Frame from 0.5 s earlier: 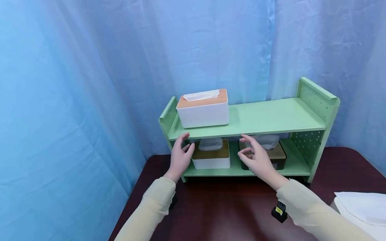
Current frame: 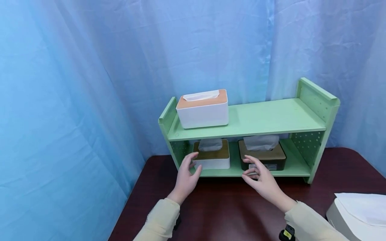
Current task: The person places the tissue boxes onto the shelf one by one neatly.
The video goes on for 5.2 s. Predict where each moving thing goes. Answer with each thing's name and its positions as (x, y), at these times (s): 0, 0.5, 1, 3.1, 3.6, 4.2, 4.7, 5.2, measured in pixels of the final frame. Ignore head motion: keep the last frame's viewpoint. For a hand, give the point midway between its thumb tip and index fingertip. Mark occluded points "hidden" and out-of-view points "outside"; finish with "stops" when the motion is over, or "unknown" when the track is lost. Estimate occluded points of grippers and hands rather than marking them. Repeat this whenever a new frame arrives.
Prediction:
cream rounded tissue box: (364, 222) (364, 222) (364, 222) hidden hidden (317, 213) (286, 210) (273, 208)
left hand: (204, 157) (211, 176) (226, 185) (268, 197) (273, 199) (271, 202) (271, 206) (262, 207)
right hand: (245, 165) (251, 183) (266, 191) unknown

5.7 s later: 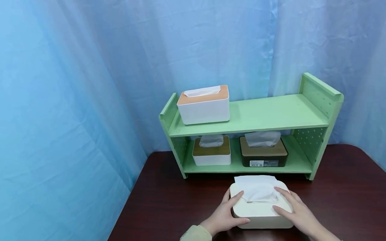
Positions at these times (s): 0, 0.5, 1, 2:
left hand: (250, 203) (243, 204) (240, 204) unknown
right hand: (275, 195) (273, 203) (271, 203) unknown

